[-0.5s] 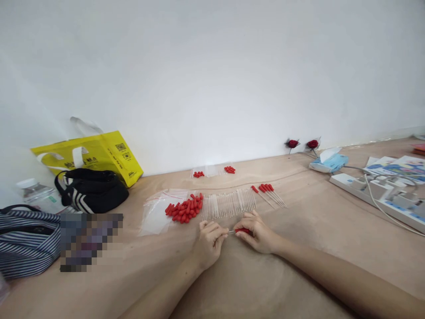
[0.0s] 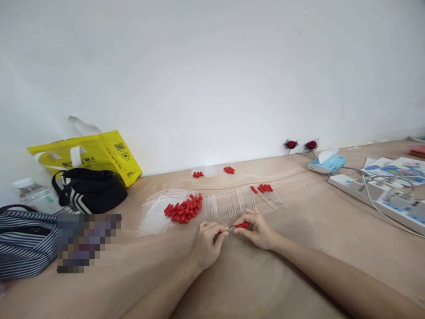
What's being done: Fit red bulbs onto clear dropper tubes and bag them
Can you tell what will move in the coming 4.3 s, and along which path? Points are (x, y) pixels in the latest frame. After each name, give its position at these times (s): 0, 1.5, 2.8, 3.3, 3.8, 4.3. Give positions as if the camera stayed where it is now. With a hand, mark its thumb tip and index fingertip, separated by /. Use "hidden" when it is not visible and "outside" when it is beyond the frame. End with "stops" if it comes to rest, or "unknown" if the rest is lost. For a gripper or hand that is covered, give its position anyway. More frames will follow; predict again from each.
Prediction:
red rubber bulb: (242, 226) (261, 187) hidden hidden hidden hidden
clear dropper tube: (228, 229) (269, 197) hidden hidden hidden hidden
red rubber bulb: hidden hidden hidden hidden (188, 204) (219, 217)
clear dropper tube: hidden hidden hidden hidden (254, 195) (248, 205)
left hand: (226, 231)/(229, 234) (218, 226)/(220, 228) (190, 208)/(185, 207) (189, 205)/(186, 209) (188, 207)/(186, 209) (215, 218)/(217, 220)
right hand: (234, 230)/(235, 230) (260, 192)/(263, 193) (254, 194)/(256, 197) (253, 195)/(255, 195) (257, 195)/(258, 201) (252, 213)/(246, 208)

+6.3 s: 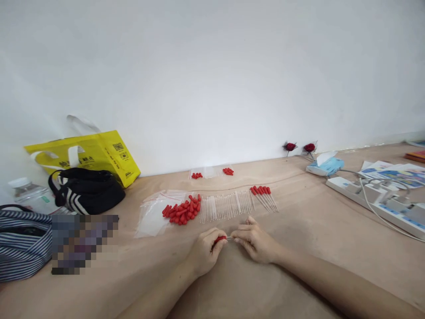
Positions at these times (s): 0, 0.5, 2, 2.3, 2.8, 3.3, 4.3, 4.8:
red rubber bulb: (220, 239) (220, 239) (253, 190) stops
clear dropper tube: (232, 237) (230, 237) hidden hidden hidden (261, 202) stops
red rubber bulb: hidden hidden hidden hidden hidden (186, 201) (220, 230) (219, 231)
clear dropper tube: hidden hidden hidden hidden hidden (253, 202) (233, 227) (232, 234)
left hand: (225, 239)/(227, 244) (224, 238)/(226, 245) (202, 218)/(197, 210) (195, 214)/(188, 209) (191, 203)/(187, 205) (188, 197)/(188, 200) (224, 233)/(227, 233) (223, 232)/(228, 236)
right hand: (237, 239)/(231, 243) (233, 237)/(229, 242) (256, 196)/(257, 199) (254, 198)/(256, 199) (255, 194)/(258, 194) (261, 206)/(260, 209) (239, 229)/(235, 232) (239, 238)/(238, 242)

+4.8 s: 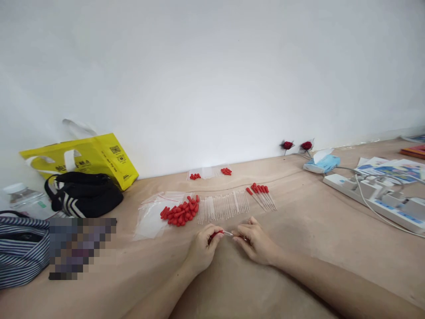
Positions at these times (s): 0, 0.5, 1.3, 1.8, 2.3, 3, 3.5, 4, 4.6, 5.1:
red rubber bulb: (218, 232) (221, 240) (221, 240) (237, 194) (254, 189) hidden hidden hidden hidden hidden
clear dropper tube: (230, 234) (233, 238) (231, 237) (248, 202) (259, 198) hidden hidden hidden hidden hidden
red rubber bulb: hidden hidden hidden hidden hidden hidden (184, 194) (181, 189) (219, 239) (216, 232)
clear dropper tube: hidden hidden hidden hidden hidden hidden hidden (254, 204) (243, 219) (230, 232)
left hand: (221, 233)/(226, 236) (225, 240)/(227, 246) (225, 240)/(227, 246) (214, 227)/(211, 214) (214, 231)/(215, 224) (213, 227)/(211, 233) (188, 193)/(187, 191) (185, 183)/(184, 184) (221, 241)/(225, 233) (219, 234)/(222, 235)
right hand: (237, 238)/(236, 242) (240, 237)/(236, 240) (234, 237)/(234, 244) (252, 208)/(248, 209) (258, 199)/(260, 198) (248, 198)/(250, 200) (248, 197)/(250, 200) (256, 208)/(259, 213) (247, 221)/(240, 222) (235, 236)/(230, 237)

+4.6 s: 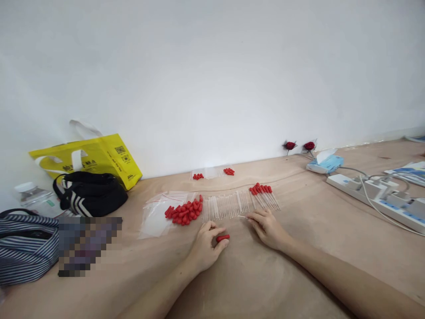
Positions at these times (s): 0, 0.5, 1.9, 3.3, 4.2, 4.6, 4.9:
red rubber bulb: (223, 237) (220, 230) (223, 242) (253, 191) hidden hidden hidden
clear dropper tube: (247, 218) (234, 230) (234, 238) hidden hidden hidden hidden
clear dropper tube: hidden hidden hidden hidden (256, 204) (246, 210) (235, 225)
left hand: (225, 239)/(228, 232) (223, 232)/(226, 233) (230, 240)/(232, 248) (222, 232)/(219, 240) (200, 185)/(198, 184) (220, 227)/(224, 225) (224, 232)/(227, 235)
right hand: (250, 220)/(244, 221) (239, 235)/(234, 235) (236, 239)/(236, 245) (252, 199)/(256, 202) (260, 210)/(262, 214) (253, 216)/(246, 214) (242, 229)/(236, 232)

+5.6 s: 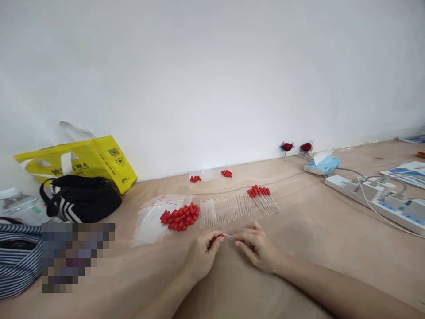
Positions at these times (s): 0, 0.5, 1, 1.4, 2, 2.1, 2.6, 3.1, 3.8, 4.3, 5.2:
red rubber bulb: (218, 237) (220, 246) (221, 251) (222, 250) (237, 198) (257, 183) (267, 191) stops
clear dropper tube: (230, 237) (232, 243) (232, 248) (232, 248) (248, 206) (266, 193) (274, 200) hidden hidden (275, 204) (275, 204)
red rubber bulb: hidden hidden hidden hidden hidden hidden hidden hidden (184, 223) (181, 224) (219, 235)
clear dropper tube: hidden hidden hidden hidden hidden hidden hidden hidden hidden (252, 218) (235, 230)
left hand: (222, 239)/(226, 242) (225, 244)/(226, 252) (228, 251)/(229, 258) (227, 249)/(228, 258) (219, 243)/(215, 221) (216, 239)/(215, 233) (215, 235)/(213, 246) (215, 236)/(211, 248) (191, 221)/(189, 222) (186, 220)/(185, 222) (222, 235)/(225, 236)
right hand: (238, 243)/(232, 243) (240, 243)/(232, 245) (238, 245)/(236, 254) (235, 245)/(235, 254) (254, 210)/(249, 213) (264, 196)/(260, 199) (266, 197)/(267, 198) (255, 200)/(256, 204) (251, 201)/(251, 202) (254, 219)/(251, 223) (243, 233)/(239, 235)

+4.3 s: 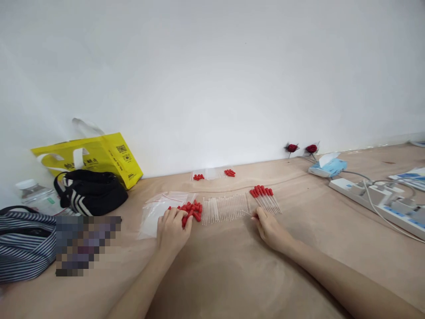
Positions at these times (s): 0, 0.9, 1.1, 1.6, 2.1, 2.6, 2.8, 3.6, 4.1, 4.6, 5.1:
red rubber bulb: (185, 220) (221, 231) (221, 230) (220, 232) (222, 239) (221, 239) (222, 237) (251, 191) (248, 194) stops
clear dropper tube: (254, 217) (236, 228) (235, 229) (234, 234) (235, 238) (232, 237) (234, 236) (255, 200) (256, 202) (256, 204) (257, 206)
left hand: (190, 216)/(188, 217) (224, 232)/(227, 233) (223, 232)/(225, 232) (226, 234)/(228, 236) (228, 240)/(231, 247) (228, 239)/(230, 248) (227, 237)/(230, 238) (221, 236)/(223, 233) (219, 234)/(221, 233) (201, 209)/(199, 207) (203, 208)/(204, 209)
right hand: (256, 218)/(252, 221) (244, 231)/(240, 233) (242, 233)/(238, 235) (239, 239)/(236, 243) (241, 238)/(238, 244) (236, 236)/(234, 243) (238, 237)/(237, 241) (254, 199)/(253, 202) (249, 201)/(250, 203) (248, 197)/(251, 201) (261, 210)/(260, 213)

